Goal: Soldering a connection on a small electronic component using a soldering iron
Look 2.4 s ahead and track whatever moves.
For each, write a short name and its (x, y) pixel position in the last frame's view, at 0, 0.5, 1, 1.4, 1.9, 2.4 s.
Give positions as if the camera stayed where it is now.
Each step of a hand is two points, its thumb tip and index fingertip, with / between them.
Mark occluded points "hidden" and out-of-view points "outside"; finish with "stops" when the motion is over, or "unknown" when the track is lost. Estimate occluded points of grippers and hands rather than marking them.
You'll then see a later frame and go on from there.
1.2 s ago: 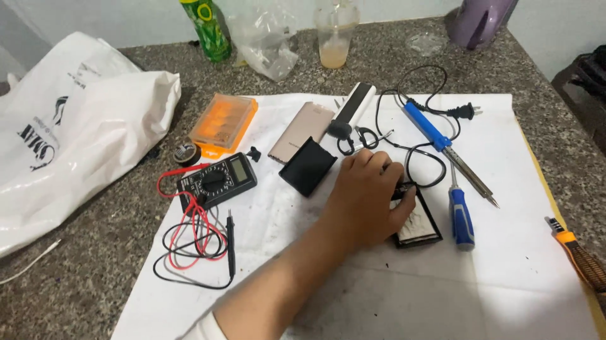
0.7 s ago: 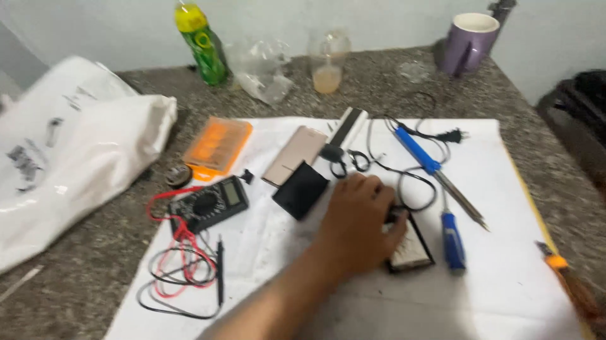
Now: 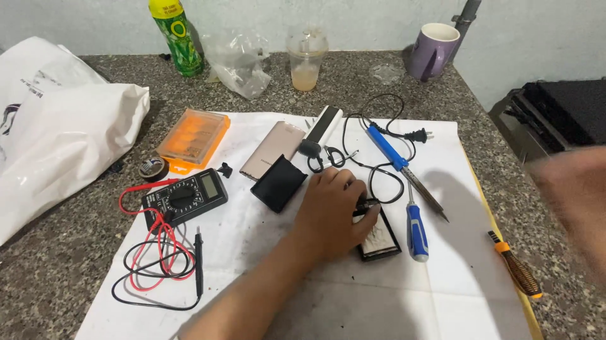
blue-handled screwdriver: (416, 225) (418, 224) (446, 198) (467, 182) (434, 188) (383, 176)
left hand: (377, 211)/(360, 201) (393, 230)/(365, 202) (392, 229)/(367, 201) stops
right hand: (447, 209)/(464, 184) (408, 217)/(421, 207) (441, 180)/(417, 170) (465, 167)/(438, 180) (405, 172)/(403, 163) (403, 171)/(408, 145)

